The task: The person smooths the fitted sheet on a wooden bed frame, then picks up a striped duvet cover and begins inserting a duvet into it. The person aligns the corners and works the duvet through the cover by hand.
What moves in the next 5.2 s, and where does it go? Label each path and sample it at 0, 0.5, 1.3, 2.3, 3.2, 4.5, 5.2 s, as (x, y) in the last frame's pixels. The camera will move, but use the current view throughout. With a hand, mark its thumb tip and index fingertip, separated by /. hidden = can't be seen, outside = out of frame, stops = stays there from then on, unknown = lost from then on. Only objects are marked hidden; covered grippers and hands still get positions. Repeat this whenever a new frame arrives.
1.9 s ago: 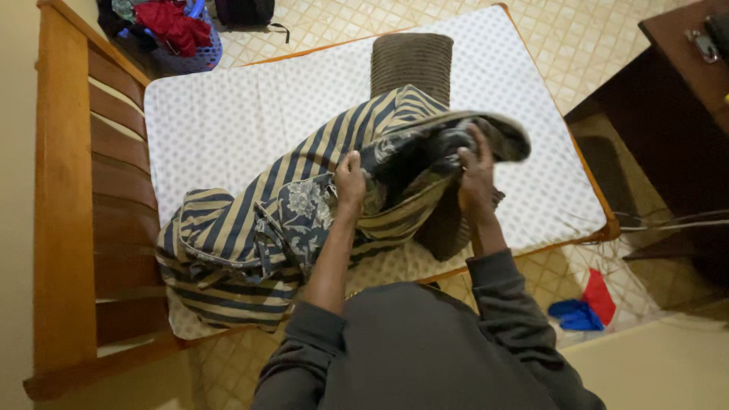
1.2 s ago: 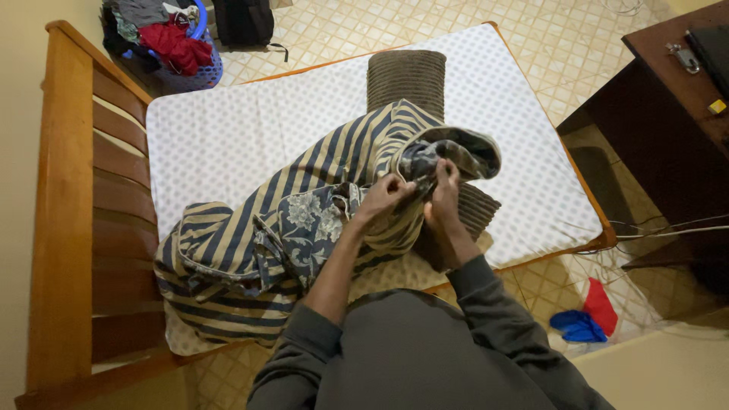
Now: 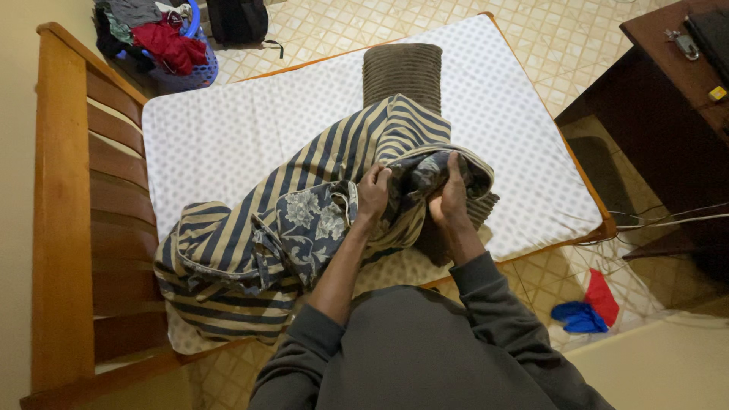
left hand: (386, 168)/(387, 177) (398, 171)/(397, 172) (397, 168)/(395, 166) (410, 164)/(409, 160) (412, 171)/(413, 165) (387, 168)/(386, 167) (404, 148)/(402, 141)
right hand: (452, 156)/(436, 153) (435, 154)/(435, 150) (427, 167)/(429, 162) (409, 177)/(411, 179) (428, 168)/(423, 181) (497, 121)/(491, 107) (447, 136)/(448, 128)

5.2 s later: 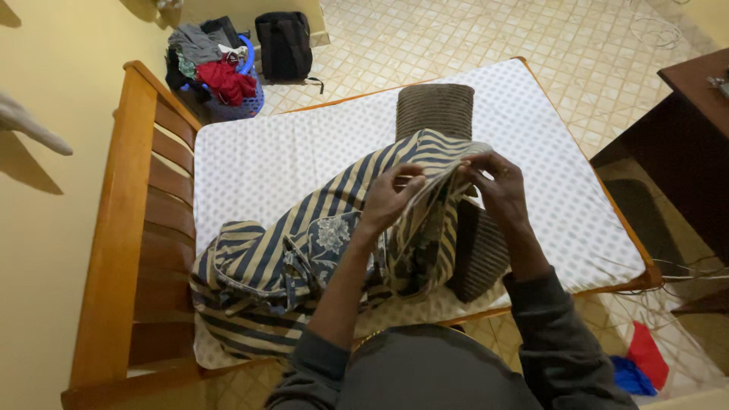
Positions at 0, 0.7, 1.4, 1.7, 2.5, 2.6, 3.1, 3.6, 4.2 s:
navy and beige striped duvet cover with floral side: (339, 233) (335, 229) (341, 228) (341, 224) (337, 220) (339, 216) (335, 227) stops
left hand: (421, 178)/(420, 172) (402, 213)/(400, 205) (379, 225)/(383, 212) (391, 218)/(401, 203) (422, 183)/(419, 173) (435, 189)/(433, 179) (420, 193)/(422, 186) (436, 195)/(428, 191) (430, 211)/(423, 209)
right hand: (462, 168)/(463, 160) (469, 164)/(472, 159) (527, 140)/(537, 137) (516, 149)/(525, 146) (491, 142)/(498, 138) (491, 140)/(498, 137) (476, 161)/(478, 153) (466, 163)/(468, 159) (464, 170)/(464, 165)

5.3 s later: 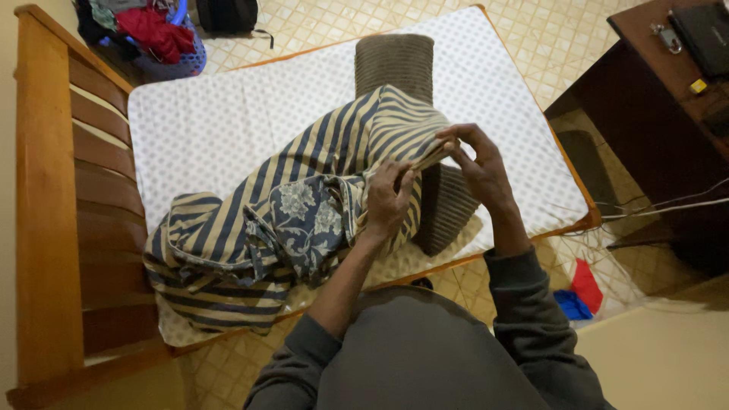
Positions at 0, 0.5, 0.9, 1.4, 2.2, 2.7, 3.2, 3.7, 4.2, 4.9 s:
left hand: (411, 174)/(410, 167) (409, 170)/(404, 171) (407, 175)/(402, 175) (409, 175)/(406, 172) (364, 201)/(364, 181) (372, 187)/(379, 176) (400, 201)/(405, 194) (371, 189)/(370, 174) (360, 184)/(357, 172) (350, 181)/(343, 183)
right hand: (446, 147)/(445, 136) (427, 168)/(422, 154) (409, 175)/(406, 164) (418, 175)/(411, 164) (457, 139)/(452, 133) (479, 135)/(473, 128) (474, 135)/(469, 120) (463, 152)/(453, 137) (467, 152)/(457, 143) (468, 142)/(461, 137)

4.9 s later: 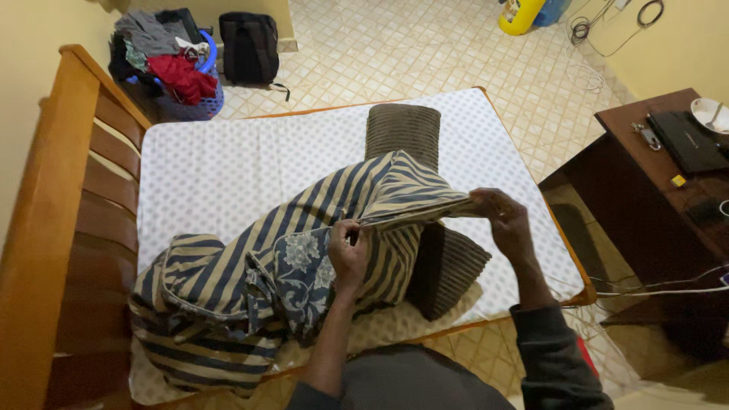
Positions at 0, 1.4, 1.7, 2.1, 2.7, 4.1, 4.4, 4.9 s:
navy and beige striped duvet cover with floral side: (308, 251) (317, 242) (322, 249) (326, 245) (329, 244) (336, 248) (331, 242) (327, 249)
left hand: (365, 226)/(358, 228) (400, 234)/(401, 226) (420, 247)/(411, 242) (421, 238)/(418, 229) (436, 236)/(425, 237) (448, 208)/(448, 199) (442, 222)/(437, 212) (437, 242)/(429, 235)
right hand: (481, 200)/(474, 195) (482, 184)/(477, 178) (477, 184)/(470, 180) (468, 189)/(463, 183) (459, 181)/(456, 173) (453, 216)/(460, 200) (462, 197)/(462, 189) (474, 190)/(475, 186)

